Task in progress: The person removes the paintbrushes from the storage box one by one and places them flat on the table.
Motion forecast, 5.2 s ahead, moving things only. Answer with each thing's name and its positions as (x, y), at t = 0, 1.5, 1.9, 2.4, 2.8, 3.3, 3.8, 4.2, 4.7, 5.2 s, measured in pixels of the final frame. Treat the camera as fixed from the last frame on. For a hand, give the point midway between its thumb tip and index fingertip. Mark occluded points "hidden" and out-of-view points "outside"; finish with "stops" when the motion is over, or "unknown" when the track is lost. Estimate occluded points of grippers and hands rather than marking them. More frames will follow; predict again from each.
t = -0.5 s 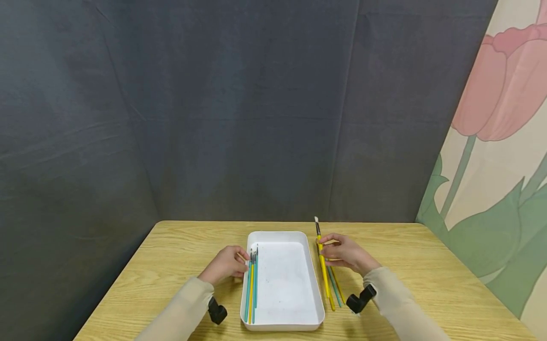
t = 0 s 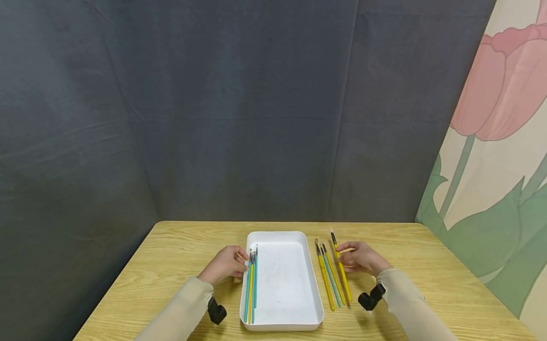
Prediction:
right hand: (344, 255) (340, 266) (340, 267) (340, 265) (340, 264) (343, 258) (326, 250) (302, 250) (276, 252) (265, 266)

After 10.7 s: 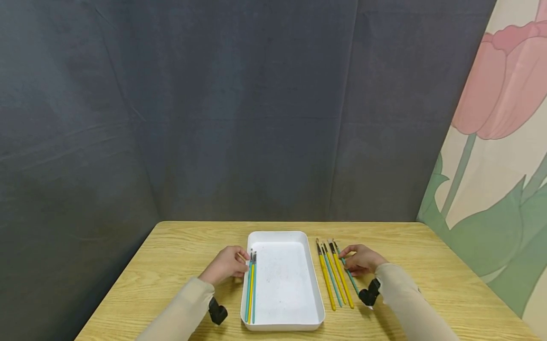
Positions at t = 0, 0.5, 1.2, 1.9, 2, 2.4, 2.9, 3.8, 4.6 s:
right hand: (349, 263) (348, 265) (347, 265) (348, 265) (349, 265) (348, 257) (316, 237) (262, 272) (261, 276)

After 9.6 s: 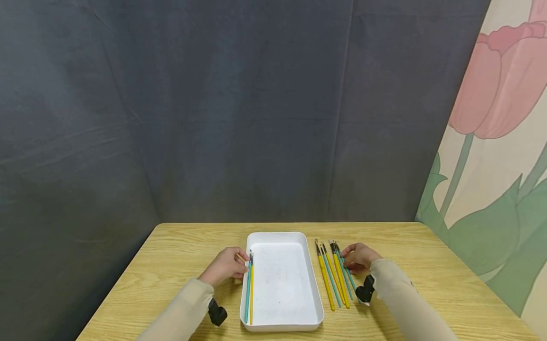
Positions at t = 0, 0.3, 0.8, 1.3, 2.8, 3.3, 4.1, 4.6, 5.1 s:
right hand: (349, 262) (349, 263) (351, 260) (332, 245) (260, 273) (259, 276) stops

